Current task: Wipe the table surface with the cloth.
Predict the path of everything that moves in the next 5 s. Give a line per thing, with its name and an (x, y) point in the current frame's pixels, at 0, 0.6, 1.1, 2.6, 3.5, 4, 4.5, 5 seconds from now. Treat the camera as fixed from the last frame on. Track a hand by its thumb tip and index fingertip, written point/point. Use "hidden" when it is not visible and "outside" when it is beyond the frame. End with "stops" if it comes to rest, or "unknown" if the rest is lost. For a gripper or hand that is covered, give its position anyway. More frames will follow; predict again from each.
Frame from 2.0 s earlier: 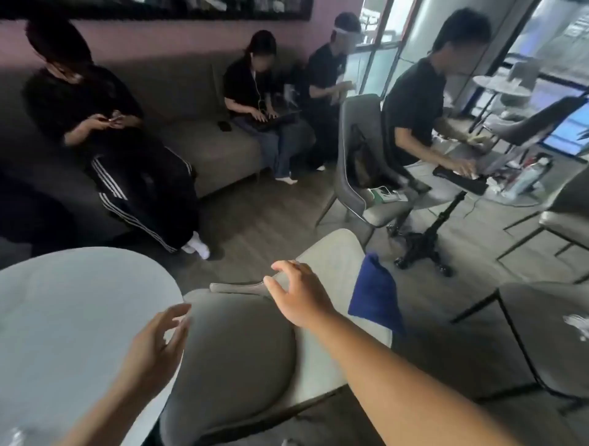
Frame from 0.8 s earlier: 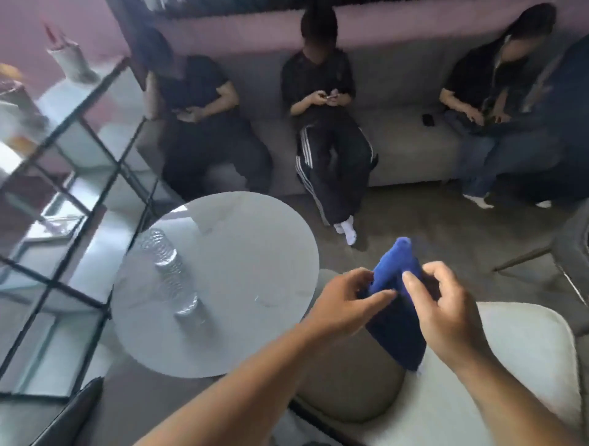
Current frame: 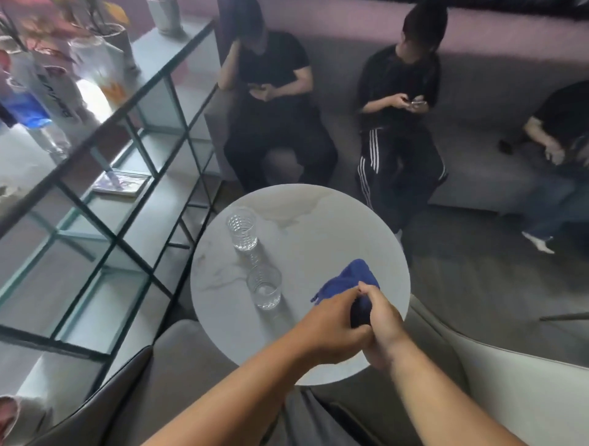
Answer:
blue cloth: (351, 287) (385, 223) (340, 269) (347, 226) (305, 256) (332, 268) (307, 251) (259, 322)
clear textured drinking glass: (265, 287) (265, 287) (265, 287) (267, 287) (268, 284) (266, 278) (263, 265) (280, 238)
left hand: (364, 326)/(370, 313) (302, 276)/(301, 256) (286, 283)/(265, 257) (286, 289)/(275, 258) (285, 288)/(274, 257) (283, 282)/(271, 251) (280, 271)/(267, 240) (300, 246)/(287, 212)
right hand: (358, 285)/(338, 296) (384, 234)/(381, 230) (323, 289)/(326, 277) (330, 232)/(337, 219) (285, 282)/(279, 265) (318, 293)/(311, 274) (284, 262)/(283, 244) (240, 353)/(233, 331)

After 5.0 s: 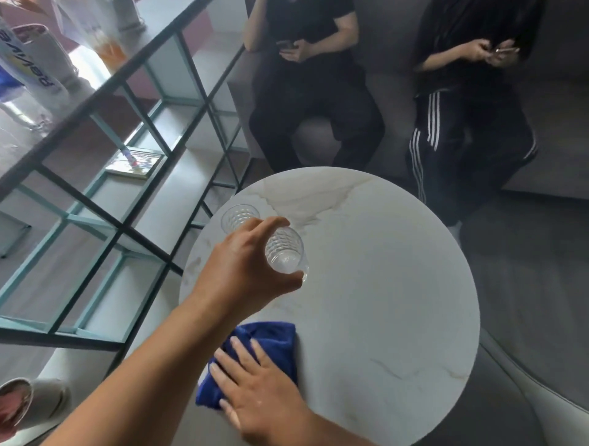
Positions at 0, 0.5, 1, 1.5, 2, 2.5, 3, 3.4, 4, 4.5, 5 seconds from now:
blue cloth: (253, 360) (412, 313) (347, 221) (316, 371) (436, 308) (365, 216) (346, 217) (315, 195) (275, 269) (287, 233) (227, 246)
clear textured drinking glass: (284, 252) (296, 269) (274, 286) (291, 282) (293, 323) (286, 327) (280, 325) stops
clear textured drinking glass: (240, 222) (240, 222) (240, 222) (240, 222) (240, 222) (240, 222) (240, 222) (240, 227) (218, 181) (221, 197) (204, 194)
left hand: (305, 276)/(290, 219) (314, 295)/(302, 241) (295, 312)/(281, 258) (310, 308)/(294, 250) (313, 349)/(301, 294) (306, 346)/(298, 289) (265, 228)/(239, 178) (255, 231)/(251, 203) (237, 188)/(227, 154) (237, 201)/(230, 168) (220, 194)/(211, 162)
right hand: (226, 401)/(222, 365) (382, 315)/(385, 297) (318, 223)/(322, 206) (306, 387)/(309, 365) (406, 302)/(408, 288) (336, 216)/(342, 200) (321, 221)/(325, 203) (289, 196)/(293, 182) (263, 294)/(247, 278) (267, 250)/(263, 236) (208, 268)/(203, 259)

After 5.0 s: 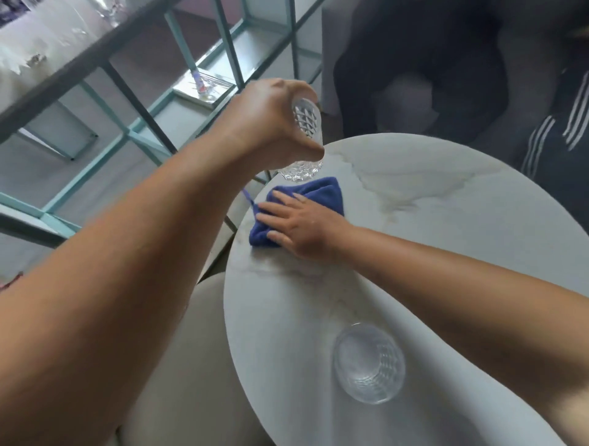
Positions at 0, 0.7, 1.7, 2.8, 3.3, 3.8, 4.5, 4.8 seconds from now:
blue cloth: (296, 211) (363, 237) (340, 188) (514, 217) (468, 248) (354, 285) (471, 367) (508, 247)
clear textured drinking glass: (368, 363) (368, 363) (368, 363) (368, 363) (379, 375) (289, 293) (375, 234) (360, 241)
clear textured drinking glass: (300, 138) (311, 175) (302, 208) (314, 201) stops
left hand: (322, 143)/(318, 93) (332, 186)/(329, 132) (316, 220)/(318, 173) (374, 219)/(337, 157) (362, 392)/(420, 335) (304, 339)/(339, 210) (385, 266)/(407, 176) (370, 267)/(393, 182)
right hand: (270, 232)/(264, 218) (346, 257)/(332, 244) (305, 220)/(292, 205) (481, 207)/(482, 203) (427, 241)/(430, 224) (305, 298)/(307, 271) (429, 370)/(422, 337) (469, 232)/(471, 228)

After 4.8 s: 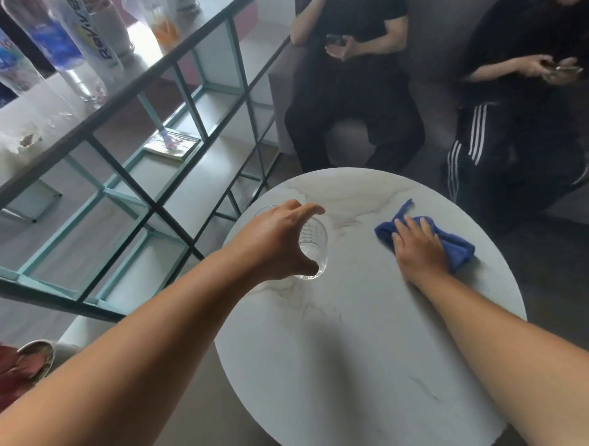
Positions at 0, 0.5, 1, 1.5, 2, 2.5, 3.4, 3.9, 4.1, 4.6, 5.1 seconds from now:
blue cloth: (426, 243) (340, 313) (446, 339) (434, 236) (391, 205) (384, 221) (414, 237) (415, 238) (415, 240) (416, 242) (418, 243)
clear textured drinking glass: (307, 248) (325, 245) (336, 271) (332, 286) (329, 293) (351, 303) stops
clear textured drinking glass: (275, 227) (275, 227) (275, 227) (275, 227) (275, 227) (275, 227) (335, 239) (351, 250) (351, 249) (358, 255) (370, 263)
left hand: (318, 267)/(325, 205) (338, 262)/(343, 202) (353, 286)/(359, 234) (347, 301)/(354, 246) (340, 306)/(352, 250) (319, 236)/(294, 197) (353, 253)/(342, 209) (367, 253)/(337, 211) (369, 263)/(340, 220) (377, 268)/(352, 227) (388, 271)/(365, 236)
right hand: (397, 236)/(401, 233) (315, 338)/(309, 314) (417, 347)/(408, 325) (407, 232)/(409, 228) (359, 206)/(365, 198) (357, 231)/(356, 218) (386, 233)/(390, 223) (388, 235)/(391, 224) (387, 236)/(391, 226) (386, 239)/(390, 230) (392, 243)/(391, 227)

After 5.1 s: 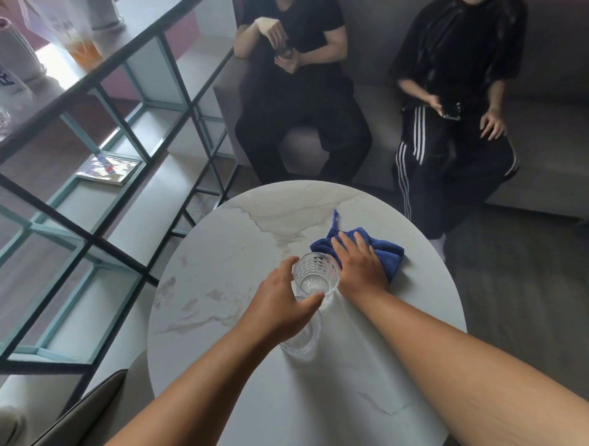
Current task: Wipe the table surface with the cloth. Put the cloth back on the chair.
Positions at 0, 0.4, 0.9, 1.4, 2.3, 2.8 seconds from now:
blue cloth: (360, 253) (390, 272) (494, 385) outside hidden outside
left hand: (322, 290)/(300, 255) (290, 257)/(271, 236) (500, 439)/(478, 412) unknown
right hand: (332, 256)/(335, 238) (363, 270)/(363, 271) (532, 347)/(485, 338) outside unknown

